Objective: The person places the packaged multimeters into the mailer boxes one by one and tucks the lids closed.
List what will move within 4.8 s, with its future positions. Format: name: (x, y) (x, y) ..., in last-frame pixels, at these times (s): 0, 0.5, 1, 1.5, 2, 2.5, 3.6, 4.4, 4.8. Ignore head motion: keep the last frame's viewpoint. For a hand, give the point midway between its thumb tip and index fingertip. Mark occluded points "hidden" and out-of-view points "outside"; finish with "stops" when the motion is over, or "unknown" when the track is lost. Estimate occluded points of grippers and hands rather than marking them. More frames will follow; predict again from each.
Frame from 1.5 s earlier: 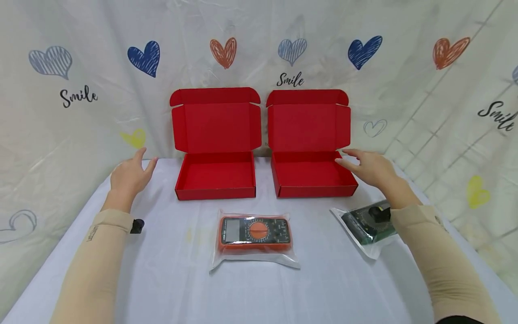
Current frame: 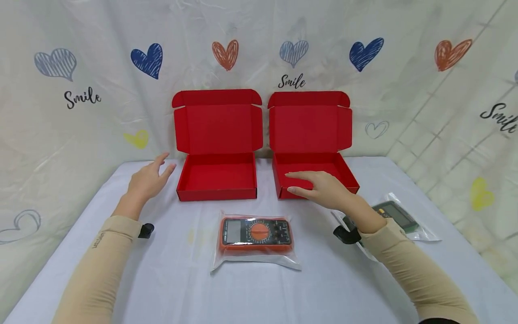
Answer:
orange multimeter in plastic bag: (256, 234) (256, 234) (256, 234) (256, 235) (254, 234) (254, 234) (248, 223) (248, 202) (245, 192)
left hand: (178, 159) (186, 167) (190, 173) (193, 178) unknown
right hand: (296, 185) (273, 204) (258, 227) (252, 238) (252, 240) (251, 240) (247, 229) (248, 207) (245, 198)

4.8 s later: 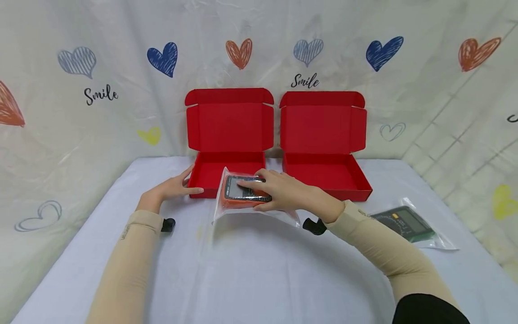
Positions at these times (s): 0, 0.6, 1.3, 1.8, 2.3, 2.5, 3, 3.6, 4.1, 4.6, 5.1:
orange multimeter in plastic bag: (255, 192) (250, 180) (243, 172) (238, 163) (236, 162) (237, 161) (233, 161) (229, 162) (229, 165) (232, 168) (232, 172)
right hand: (254, 198) (249, 187) (241, 177) (238, 168) (237, 167) (238, 166) (233, 164) (229, 166) (229, 169) (230, 172) (230, 176)

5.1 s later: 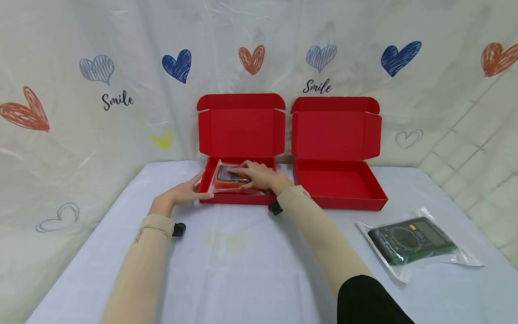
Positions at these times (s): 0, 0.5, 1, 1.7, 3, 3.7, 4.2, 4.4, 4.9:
left hand: (216, 181) (216, 181) (216, 181) (215, 181) (214, 186) (213, 188) (208, 174) (206, 167) (199, 150)
right hand: (240, 181) (240, 182) (240, 182) (240, 183) (239, 187) (239, 190) (249, 173) (255, 166) (286, 139)

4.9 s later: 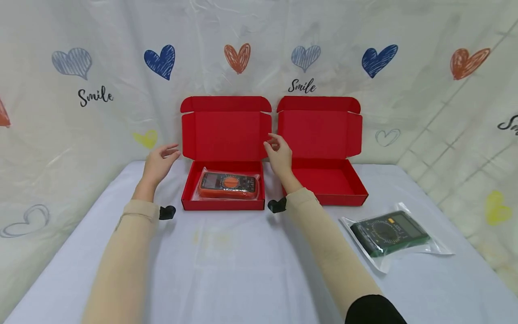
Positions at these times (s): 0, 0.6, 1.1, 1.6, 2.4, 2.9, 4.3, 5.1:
red mailer box: (225, 164) (226, 163) (225, 163) (225, 164) (224, 167) (223, 167) (224, 172) (224, 175)
left hand: (185, 148) (191, 140) (192, 143) (193, 145) (188, 132) (189, 132) (189, 144) (188, 147)

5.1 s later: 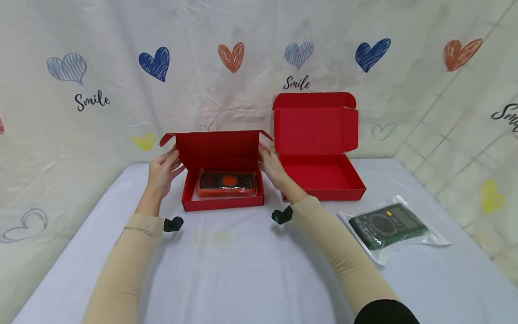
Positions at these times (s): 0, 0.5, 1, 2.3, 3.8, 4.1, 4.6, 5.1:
left hand: (184, 147) (183, 152) (184, 156) (184, 168) (186, 176) (194, 176) (200, 181) (208, 182)
right hand: (267, 144) (267, 147) (265, 151) (264, 166) (260, 187) unknown

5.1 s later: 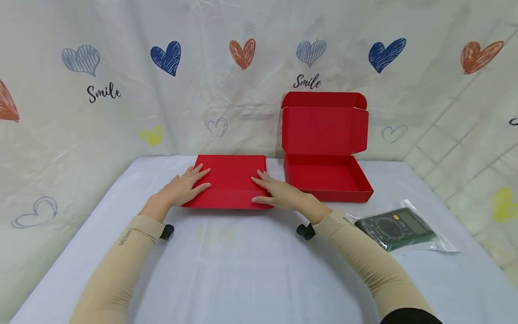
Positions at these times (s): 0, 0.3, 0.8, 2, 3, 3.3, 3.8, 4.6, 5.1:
right hand: (259, 190) (260, 192) (260, 193) (276, 191) (277, 205) (276, 206) (274, 206) (275, 207) (267, 193)

